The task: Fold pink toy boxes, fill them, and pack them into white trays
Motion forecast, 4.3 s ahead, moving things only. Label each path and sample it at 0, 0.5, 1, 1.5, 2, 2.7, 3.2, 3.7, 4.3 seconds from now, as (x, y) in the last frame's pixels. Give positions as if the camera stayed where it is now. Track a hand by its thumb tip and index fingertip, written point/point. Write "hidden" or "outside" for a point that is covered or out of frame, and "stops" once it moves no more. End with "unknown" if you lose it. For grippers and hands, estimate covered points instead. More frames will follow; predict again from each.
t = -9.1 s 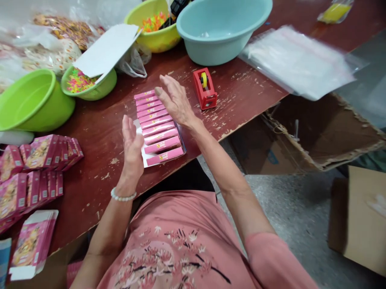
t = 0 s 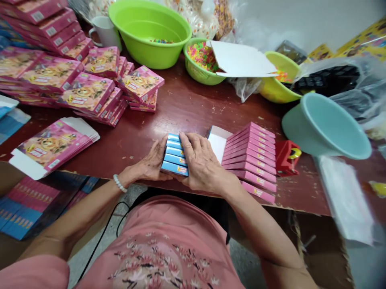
stack of blue toy boxes: (176, 155) (177, 153) (228, 132) (252, 129) (241, 134) (236, 137) (233, 139) (227, 144) (226, 137)
left hand: (174, 179)/(178, 146) (174, 178)/(169, 134) (191, 161)/(190, 115) (214, 135)/(218, 130) (210, 134)/(216, 132) (212, 133)/(218, 132) (209, 135)/(217, 134) (211, 134)/(215, 135) (209, 137)/(216, 134)
right hand: (177, 173)/(178, 131) (178, 173)/(177, 134) (226, 161)/(244, 101) (241, 148)/(256, 104) (235, 146)/(241, 107) (234, 147)/(236, 110) (234, 148)/(235, 112) (227, 155)/(227, 121) (226, 148)/(227, 114)

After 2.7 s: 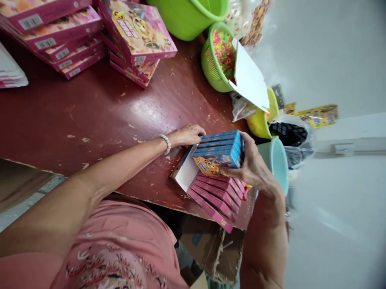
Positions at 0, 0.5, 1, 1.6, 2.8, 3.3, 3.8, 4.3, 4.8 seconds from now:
stack of blue toy boxes: (218, 153) (216, 154) (209, 157) (210, 149) (216, 142) stops
stack of pink toy boxes: (54, 32) (54, 32) (54, 32) (54, 32) (54, 32) (54, 32) (54, 32) (66, 9) (88, 12)
left hand: (201, 141)/(206, 142) (198, 143)/(204, 145) (199, 142)/(202, 144) (196, 144)/(203, 143) (196, 168)/(204, 126) unknown
right hand: (219, 168)/(236, 131) (217, 169)/(234, 132) (208, 174)/(224, 139) (208, 164)/(226, 130) unknown

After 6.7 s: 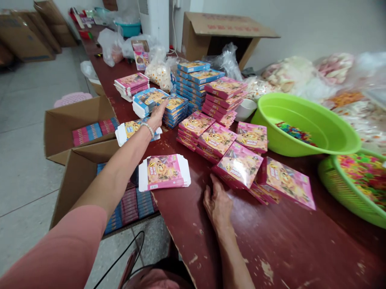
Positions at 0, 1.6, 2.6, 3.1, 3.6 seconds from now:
stack of blue toy boxes: (174, 109) (167, 96) outside outside outside
left hand: (171, 100)/(167, 103) (173, 98)/(158, 88) outside/(263, 255) unknown

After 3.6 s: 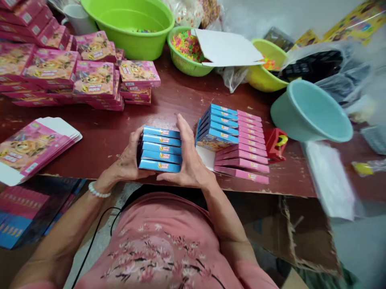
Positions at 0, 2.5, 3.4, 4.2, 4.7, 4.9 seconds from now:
stack of blue toy boxes: (161, 149) (219, 152) (204, 157) (217, 159) stops
left hand: (159, 170)/(143, 126) (189, 154)/(195, 154) (190, 154)/(191, 147) (211, 171)/(210, 135) (215, 173)/(211, 135) (209, 167)/(212, 136)
right hand: (154, 179)/(179, 117) (216, 174)/(244, 146) (209, 171)/(212, 142) (214, 175)/(211, 131) (218, 136)/(217, 97) (219, 136)/(217, 103)

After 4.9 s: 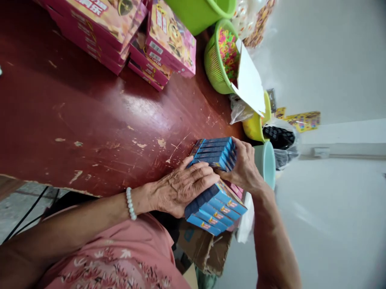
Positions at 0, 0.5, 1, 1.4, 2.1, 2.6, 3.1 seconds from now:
stack of blue toy boxes: (216, 153) (217, 149) (235, 149) stops
stack of blue toy boxes: (216, 206) (220, 197) (217, 185) (217, 182) (217, 181) (228, 184) (232, 188)
left hand: (197, 206)/(220, 179) (207, 211)/(219, 171) (198, 204)/(215, 161) (197, 207)/(216, 159) (196, 200)/(228, 155) (201, 203)/(239, 162) (206, 201)/(246, 168)
right hand: (213, 168)/(231, 135) (214, 166)/(229, 134) (258, 235)/(250, 179) (218, 238)/(254, 210) (225, 220)/(226, 209) (220, 216)/(221, 203) (214, 213)/(219, 200)

